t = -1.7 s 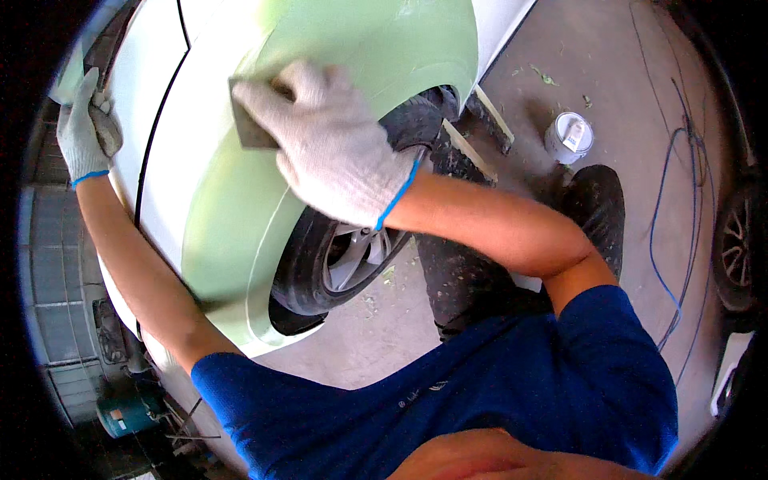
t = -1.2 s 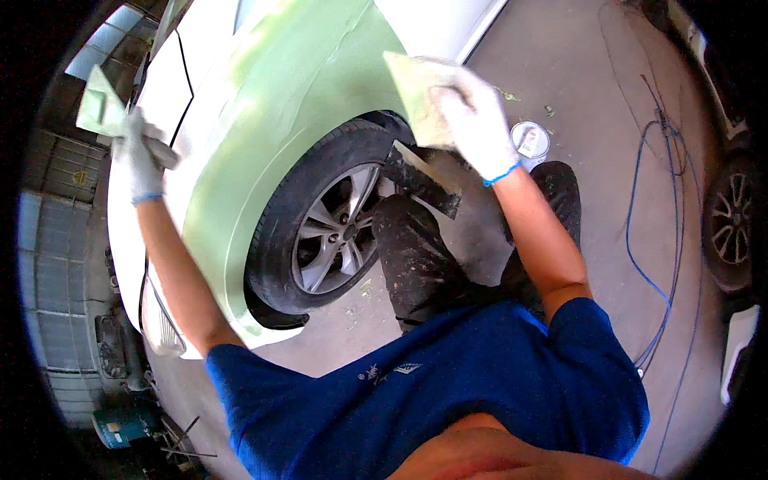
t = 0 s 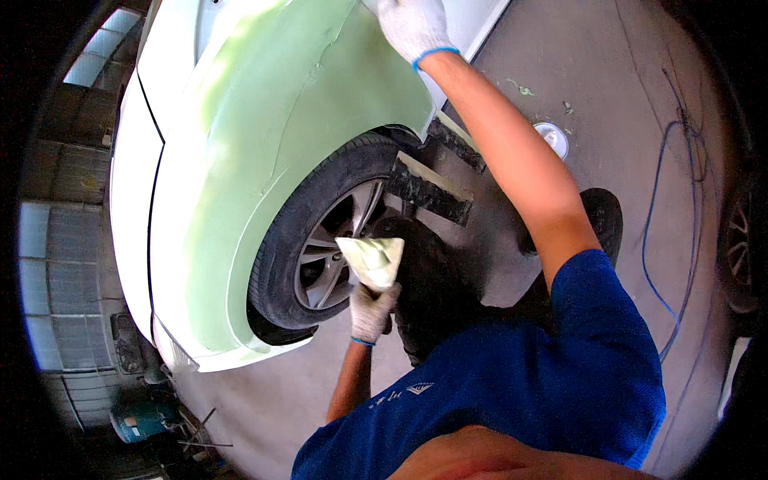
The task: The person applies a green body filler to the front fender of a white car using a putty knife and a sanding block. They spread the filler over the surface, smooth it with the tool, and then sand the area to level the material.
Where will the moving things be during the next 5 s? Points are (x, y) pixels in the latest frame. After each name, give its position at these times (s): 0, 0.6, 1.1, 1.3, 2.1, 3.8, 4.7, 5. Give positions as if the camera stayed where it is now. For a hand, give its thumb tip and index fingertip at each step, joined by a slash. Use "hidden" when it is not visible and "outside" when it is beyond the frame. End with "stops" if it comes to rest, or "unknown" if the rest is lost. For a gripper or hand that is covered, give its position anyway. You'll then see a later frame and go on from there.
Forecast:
flat rectangular filler spreader: (372, 6) (306, 43) (252, 86) (221, 152) hidden (341, 201) hidden hidden
triangular putty knife with dark handle: (373, 263) (384, 271) (381, 272) (383, 271) (382, 269) (366, 214) (401, 266) (395, 274)
left hand: (397, 284)/(389, 278) (403, 288)/(395, 278) (401, 290)/(393, 279) (403, 288)/(393, 276) (402, 286)/(394, 275) (389, 250)/(376, 232) (417, 292)/(408, 282) (413, 294)/(408, 285)
right hand: outside (328, 7)/outside (259, 100)/(252, 71) (239, 179)/(222, 148) outside (360, 201)/(327, 181) outside (314, 21)/outside

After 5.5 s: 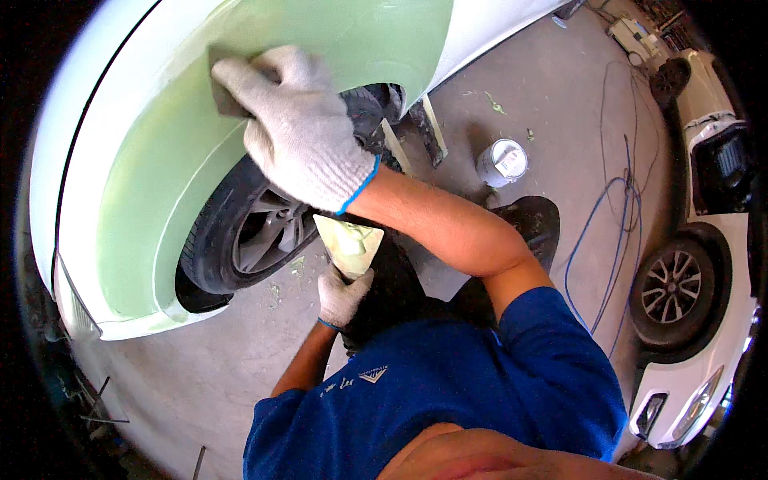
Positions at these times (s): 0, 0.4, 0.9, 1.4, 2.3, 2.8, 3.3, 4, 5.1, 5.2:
flat rectangular filler spreader: (234, 82) (377, 155) outside outside outside outside (225, 116) (376, 142) (449, 170) (464, 179)
triangular putty knife with dark handle: (349, 246) (337, 193) (328, 220) (338, 225) (341, 225) (343, 226) (319, 236) (320, 185) (385, 198) (417, 188)
left hand: (369, 270)/(359, 261) (365, 231)/(348, 214) (363, 250)/(348, 234) (368, 252)/(355, 245) (370, 252)/(357, 246) (371, 254)/(362, 249) (355, 263)/(340, 253) (364, 225)/(345, 207) (421, 239)/(406, 207) (429, 234)/(413, 204)
right hand: (265, 111)/(236, 63) (419, 181)/(381, 148) outside outside outside outside (231, 62)/(233, 46) (433, 156)/(411, 131) (453, 150)/(431, 127) (451, 154)/(419, 140)

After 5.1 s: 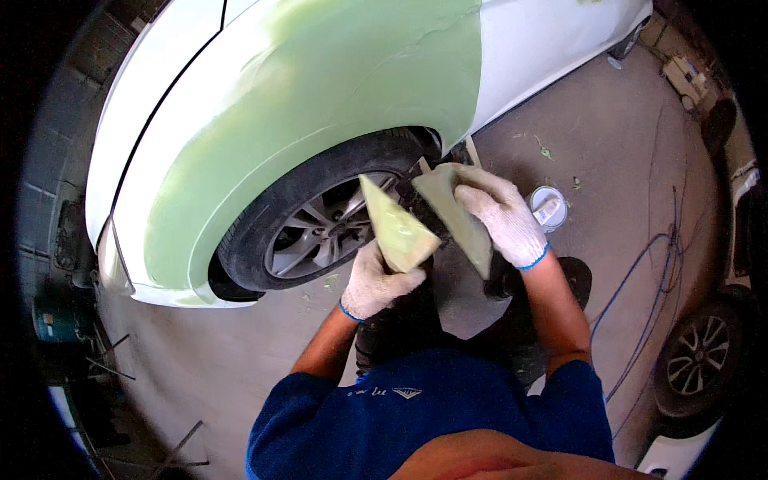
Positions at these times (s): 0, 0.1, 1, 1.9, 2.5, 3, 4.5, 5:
flat rectangular filler spreader: (454, 216) (465, 226) outside (353, 174) (409, 208) (465, 258) (492, 229) (492, 218)
triangular putty knife with dark handle: (397, 234) (427, 228) (357, 240) (347, 231) (374, 248) (408, 261) (444, 213) (449, 217)
left hand: (422, 276)/(417, 245) (430, 273)/(424, 243) (381, 275)/(374, 267) (359, 270)/(352, 256) (384, 292)/(380, 259) (423, 303)/(421, 274) (457, 252)/(450, 232) (452, 254)/(446, 223)
right hand: (458, 197)/(443, 173) (450, 201)/(430, 184) outside (379, 190)/(380, 172) (426, 207)/(405, 158) (475, 248)/(463, 217) (480, 205)/(459, 197) (470, 192)/(451, 188)

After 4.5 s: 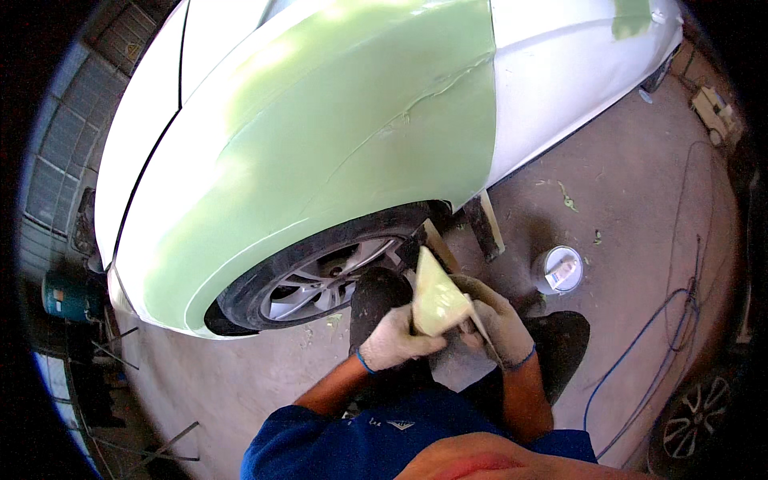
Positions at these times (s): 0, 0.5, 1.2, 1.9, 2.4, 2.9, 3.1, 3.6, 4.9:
flat rectangular filler spreader: (482, 326) (480, 322) (428, 251) (264, 155) (272, 192) (416, 293) (488, 235) (501, 126) (274, 227)
triangular putty knife with dark handle: (437, 298) (437, 312) (365, 302) (360, 301) (355, 301) (352, 294) (372, 297) (353, 305) (300, 347)
left hand: (443, 343)/(442, 316) (433, 352)/(434, 314) (380, 349)/(379, 320) (378, 350)/(377, 326) (373, 351)/(372, 323) (374, 338)/(370, 311) (390, 342)/(386, 320) (376, 343)/(371, 321) (324, 380)/(319, 366)
right hand: (472, 303)/(455, 284) (459, 296)/(444, 278) (442, 250)/(432, 216) (307, 167)/(248, 175) (315, 203)/(266, 203) (436, 300)/(422, 278) (503, 241)/(502, 213) (509, 109)/(511, 83) (299, 256)/(273, 238)

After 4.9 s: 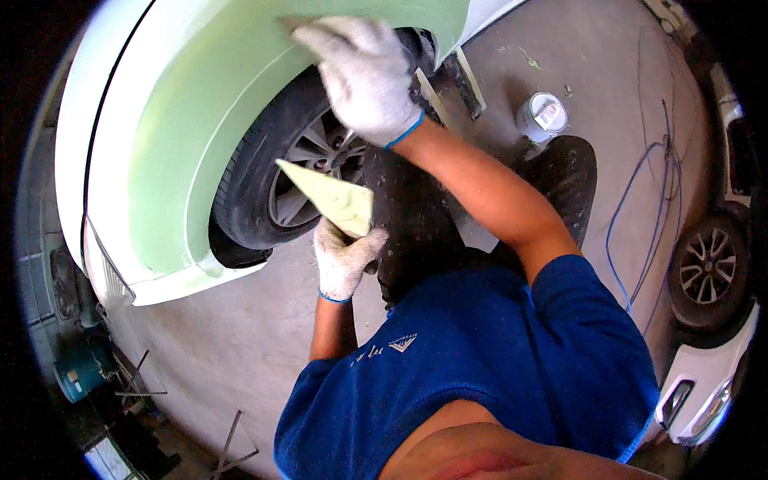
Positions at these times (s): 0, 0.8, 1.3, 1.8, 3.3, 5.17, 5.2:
flat rectangular filler spreader: (306, 26) (318, 24) (326, 23) (369, 40) (493, 17) outside outside
triangular putty knife with dark handle: (336, 202) (298, 173) (282, 183) (257, 168) (391, 148) (360, 191) (360, 188)
left hand: (377, 230)/(364, 220) (348, 197)/(332, 192) (334, 200)/(320, 202) (318, 186)/(305, 186) (418, 194)/(404, 177) (400, 210)/(385, 208) (400, 208)/(386, 208)
right hand: (333, 58)/(307, 35) outside (320, 66)/(293, 39) (394, 61)/(378, 53) (502, 27)/(490, 5) outside outside

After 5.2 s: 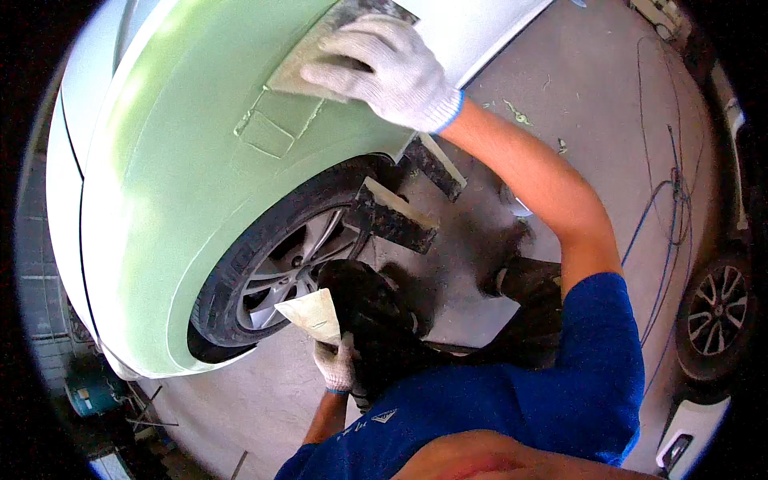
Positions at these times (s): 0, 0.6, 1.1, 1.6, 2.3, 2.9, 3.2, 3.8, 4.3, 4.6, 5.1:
flat rectangular filler spreader: (334, 50) (356, 136) (354, 93) (380, 29) (394, 178) (475, 386) (645, 283) (555, 222) (536, 215) (550, 202) hidden
triangular putty knife with dark handle: (314, 316) (314, 308) (307, 318) (307, 317) (310, 302) (490, 270) (707, 223) (531, 178) (518, 172) (521, 173) hidden
small low stool: (450, 349) (450, 349) (450, 349) (450, 349) (450, 349) (450, 349) (450, 349) (472, 328) (476, 324) (479, 322) (484, 319)
left hand: (350, 334)/(340, 331) (346, 325)/(340, 326) (345, 334)/(337, 331) (343, 334)/(334, 329) (354, 328)/(348, 324) (504, 330)/(515, 309) (504, 296)/(498, 288) (504, 327)/(496, 329) (484, 299)/(480, 298) (456, 279)/(449, 278) (403, 237)/(389, 241)
right hand: (346, 93)/(308, 87) (363, 153)/(337, 139) (361, 113)/(356, 73) (375, 77)/(380, 35) (413, 194)/(402, 173) (501, 383)/(488, 360) (652, 293)/(656, 260) (562, 216)/(556, 211) (545, 206)/(538, 203) (554, 191)/(551, 186) (515, 170)/(509, 160)

